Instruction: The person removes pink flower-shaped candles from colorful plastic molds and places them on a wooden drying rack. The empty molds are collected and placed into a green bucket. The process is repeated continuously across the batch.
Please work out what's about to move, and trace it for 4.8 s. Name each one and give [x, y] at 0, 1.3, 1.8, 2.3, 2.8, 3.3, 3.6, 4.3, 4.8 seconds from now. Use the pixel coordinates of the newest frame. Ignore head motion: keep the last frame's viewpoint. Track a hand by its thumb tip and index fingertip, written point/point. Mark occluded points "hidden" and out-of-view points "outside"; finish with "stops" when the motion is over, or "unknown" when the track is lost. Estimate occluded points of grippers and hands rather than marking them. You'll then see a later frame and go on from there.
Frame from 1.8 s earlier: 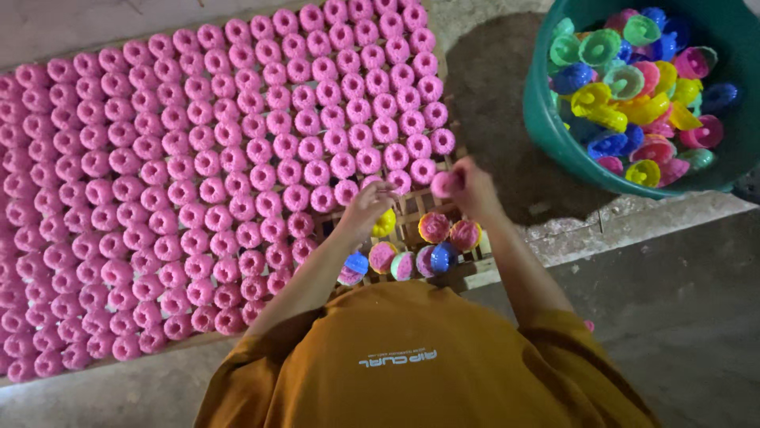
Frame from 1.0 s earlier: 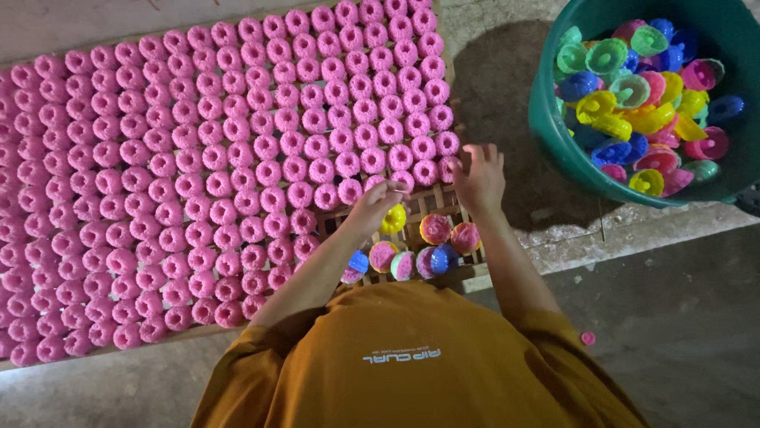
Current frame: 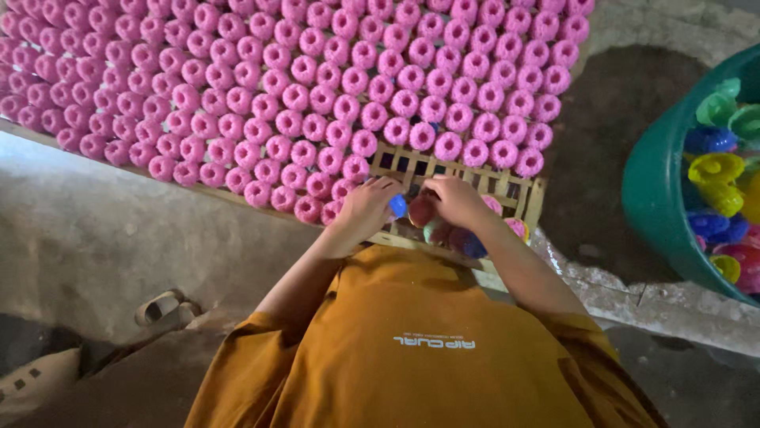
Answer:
yellow plastic mold: [422, 210] [393, 180] hidden hidden hidden hidden hidden hidden hidden
blue plastic mold: [397, 207] [358, 159] [447, 203] hidden hidden hidden hidden hidden hidden
mint green plastic mold: [435, 231] [435, 231] [401, 225] [366, 219] [370, 212] [391, 171] [397, 174] [410, 182] [413, 171]
mint green plastic mold: hidden [386, 210] [386, 210] [386, 210] [399, 225] [448, 195] [618, 182] [750, 193] [750, 193]
pink flower-shaped candle: hidden [338, 216] [346, 214] [355, 212] [365, 210] [380, 200] [389, 195] [410, 182] [415, 177]
left hand: [388, 210]/[400, 191] [347, 172]/[351, 160] [400, 238]/[407, 184] [364, 234]/[372, 199] [367, 225]/[369, 191] [381, 180]/[392, 155] [383, 190]/[401, 164] [393, 206]/[403, 172] [388, 191]/[412, 156]
right hand: [429, 200]/[425, 193] [383, 194]/[401, 165] [445, 215]/[449, 201] [448, 214]/[442, 204] [404, 226]/[411, 215] [433, 211]/[457, 187] [571, 194]/[624, 184] [419, 200]/[426, 188] [434, 179]/[428, 175]

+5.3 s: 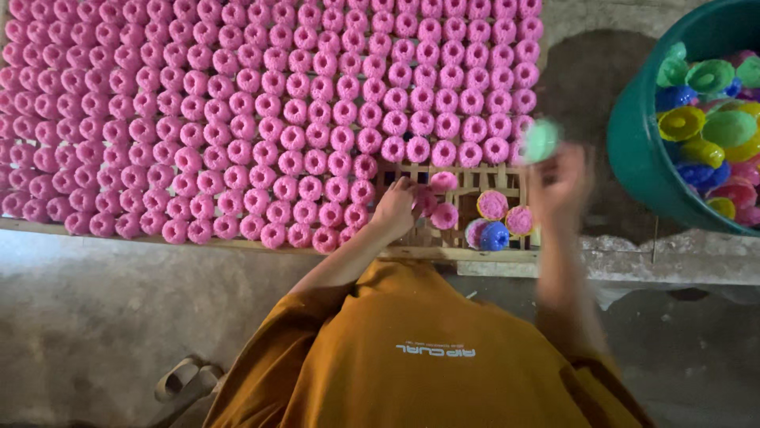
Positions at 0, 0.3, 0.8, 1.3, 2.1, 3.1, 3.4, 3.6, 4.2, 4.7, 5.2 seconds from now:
yellow plastic mold: [492, 204] [492, 204] [492, 204] [492, 204] [492, 204] [492, 204] [492, 204] [492, 204] [416, 213] [419, 214] [387, 193]
mint green plastic mold: [539, 141] [733, 124] hidden hidden hidden hidden hidden hidden hidden hidden hidden
pink flower-shaped candle: [424, 202] [425, 202] [393, 176] stops
pink flower-shaped candle: [444, 216] [444, 216] [444, 216] [444, 216] [411, 204] [387, 196] stops
pink flower-shaped candle: [443, 182] [443, 182] [440, 184] [414, 172] [407, 170] [417, 178] [373, 219] [371, 220] hidden hidden hidden
pink flower-shaped candle: [492, 204] [492, 204] [492, 204] [492, 204] [492, 204] [492, 204] [492, 204] [492, 204] [416, 213] [424, 215] [430, 193]
left hand: [417, 209]/[424, 192] [418, 211]/[417, 190] [388, 178]/[381, 164] [384, 165]/[378, 159] [344, 182]/[342, 171] [352, 191]/[352, 179] [357, 198]/[356, 188] [359, 205]/[357, 193] [398, 190]/[421, 199] [418, 200]/[428, 194] [397, 198]/[386, 175]
right hand: [523, 170]/[555, 161] [540, 160]/[555, 154] [441, 179]/[447, 168] [421, 172]/[425, 159] [402, 205]/[408, 191] [419, 179]/[428, 171] [381, 219]/[384, 209] [383, 219]/[386, 212] [415, 230]/[417, 201] [430, 216]/[430, 204] [426, 200]/[441, 184]

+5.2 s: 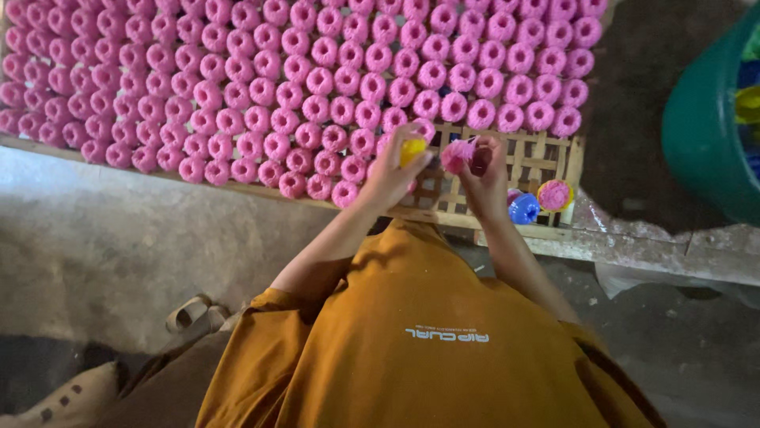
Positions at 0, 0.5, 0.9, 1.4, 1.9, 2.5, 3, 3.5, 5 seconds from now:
yellow plastic mold: [412, 151] [373, 157] [383, 222] [379, 201] [381, 211] outside outside stops
yellow plastic mold: [555, 195] [555, 195] [555, 195] [555, 195] [555, 195] [555, 195] [540, 204] [585, 156] hidden
blue plastic mold: [524, 209] [524, 209] [524, 209] [524, 209] [524, 209] [524, 209] [513, 213] [491, 176] [483, 143]
mint green plastic mold: [504, 202] [504, 202] [504, 202] [504, 202] [504, 202] [504, 202] [497, 205] [491, 151] [579, 161]
pink flower-shaped candle: [457, 156] [396, 205] [401, 208] [400, 206] [401, 204] [401, 204] [401, 204] hidden hidden
pink flower-shaped candle: [553, 195] [553, 195] [553, 195] [553, 195] [553, 195] [553, 195] [541, 204] hidden [552, 137]
left hand: [424, 157]/[415, 131] [388, 163]/[382, 146] [389, 222]/[396, 201] [388, 217]/[391, 207] [392, 214]/[395, 189] [490, 214]/[486, 185] [505, 206]/[504, 188] [497, 173]/[503, 147] [488, 168]/[482, 122]
right hand: [454, 162]/[472, 146] [393, 206]/[405, 187] [402, 197]/[406, 188] [408, 191]/[404, 182] [418, 191]/[407, 175] [672, 154]/outside [560, 204]/[567, 201] [567, 171]/[609, 152] [586, 183]/[613, 180]

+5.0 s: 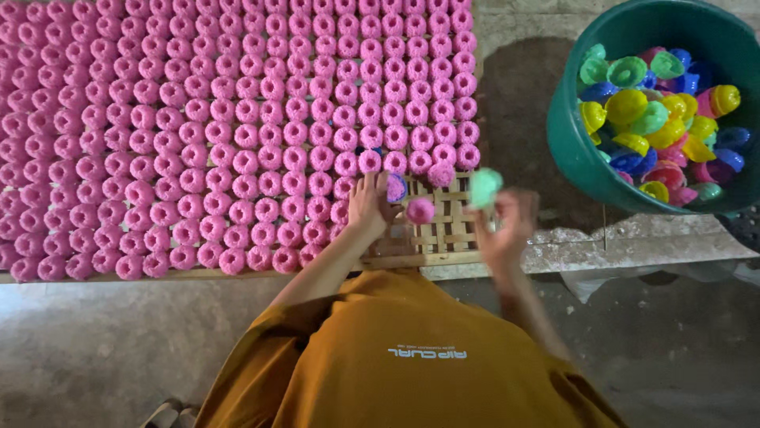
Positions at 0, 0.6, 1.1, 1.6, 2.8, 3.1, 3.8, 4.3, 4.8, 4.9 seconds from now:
blue plastic mold: [395, 188] [432, 206] [518, 177] hidden hidden hidden hidden hidden hidden hidden
mint green plastic mold: [484, 187] [615, 121] [615, 121] [615, 121] [615, 121] [615, 121] [615, 121] hidden hidden hidden
pink flower-shaped candle: [441, 175] [441, 175] [441, 175] [436, 169] [390, 187] [384, 184] [384, 184] [384, 184] hidden hidden
pink flower-shaped candle: [420, 210] [420, 210] [420, 210] [410, 205] [367, 184] [361, 183] [361, 183] [361, 183] hidden hidden
pink flower-shaped candle: [393, 188] [431, 208] [452, 211] [452, 211] [452, 211] [423, 211] [356, 209] [346, 201] hidden hidden
left hand: [401, 209]/[385, 171] [438, 233]/[432, 182] [403, 212]/[391, 185] [404, 210]/[398, 188] [356, 180]/[349, 178] [341, 188]/[337, 184] [324, 207]/[321, 196] [335, 214]/[335, 202] [486, 250]/[490, 236] [528, 259]/[533, 247]
right hand: [474, 208]/[495, 200] [450, 214]/[445, 206] [502, 198]/[528, 195] [435, 175]/[439, 158] [391, 180]/[401, 177] [427, 189]/[428, 177] [359, 206]/[368, 202] [369, 221]/[384, 197] [494, 295]/[501, 287] [538, 318]/[544, 311]

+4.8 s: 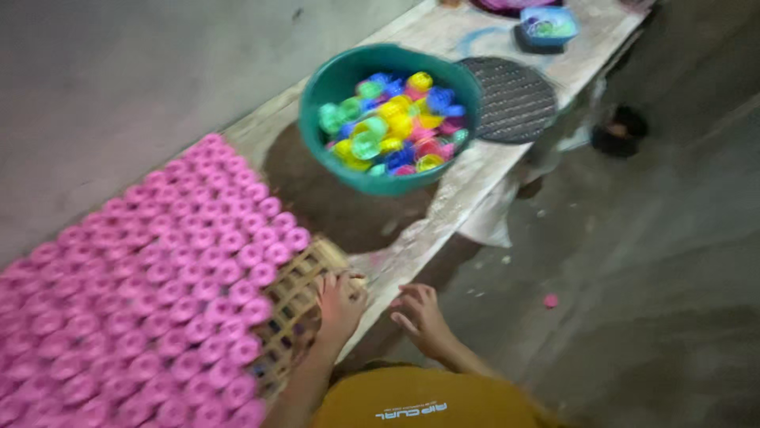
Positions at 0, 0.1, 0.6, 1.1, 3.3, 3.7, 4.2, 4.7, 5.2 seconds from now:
round black woven tray: [511, 100] [511, 100] [511, 100] [511, 100] [470, 91] [473, 97] [476, 76] [497, 18] outside
left hand: [363, 290]/[358, 277] [401, 268]/[397, 256] [484, 204]/[484, 201] [477, 141]/[457, 141] unknown
right hand: [396, 319]/[397, 308] [445, 304]/[445, 294] [547, 257]/[539, 253] [564, 146]/[556, 147] [525, 95]/[509, 103] [525, 81]/[521, 83] [524, 48]/[519, 52] outside outside

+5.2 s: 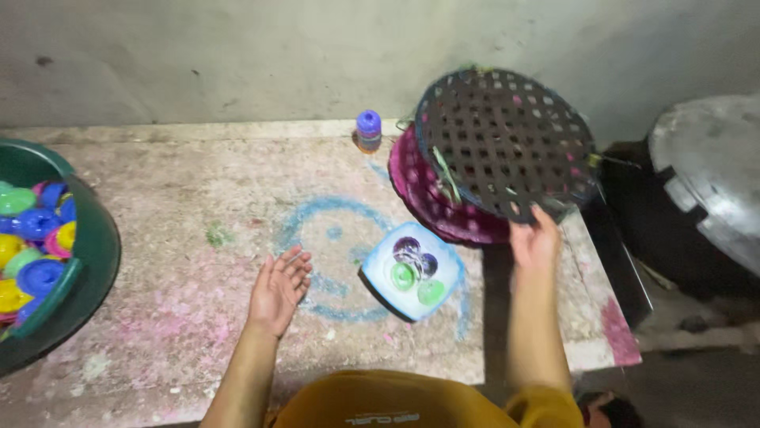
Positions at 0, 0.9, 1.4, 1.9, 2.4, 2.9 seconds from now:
green plastic bucket: [47, 252] [47, 252] [47, 252] outside outside [82, 267]
round black woven tray: [505, 143] [474, 164] stops
small blue square container: [412, 270] [347, 220] [284, 133] [295, 130] stops
left hand: [266, 255]/[298, 248] [223, 305]/[236, 296] [63, 375]/[81, 360] outside outside/[7, 425] [97, 374]/[86, 361]
right hand: [537, 207]/[534, 191] [384, 246]/[385, 227] [297, 143]/[298, 139] [240, 190]/[238, 192] [163, 245]/[171, 238] [244, 288]/[252, 255]

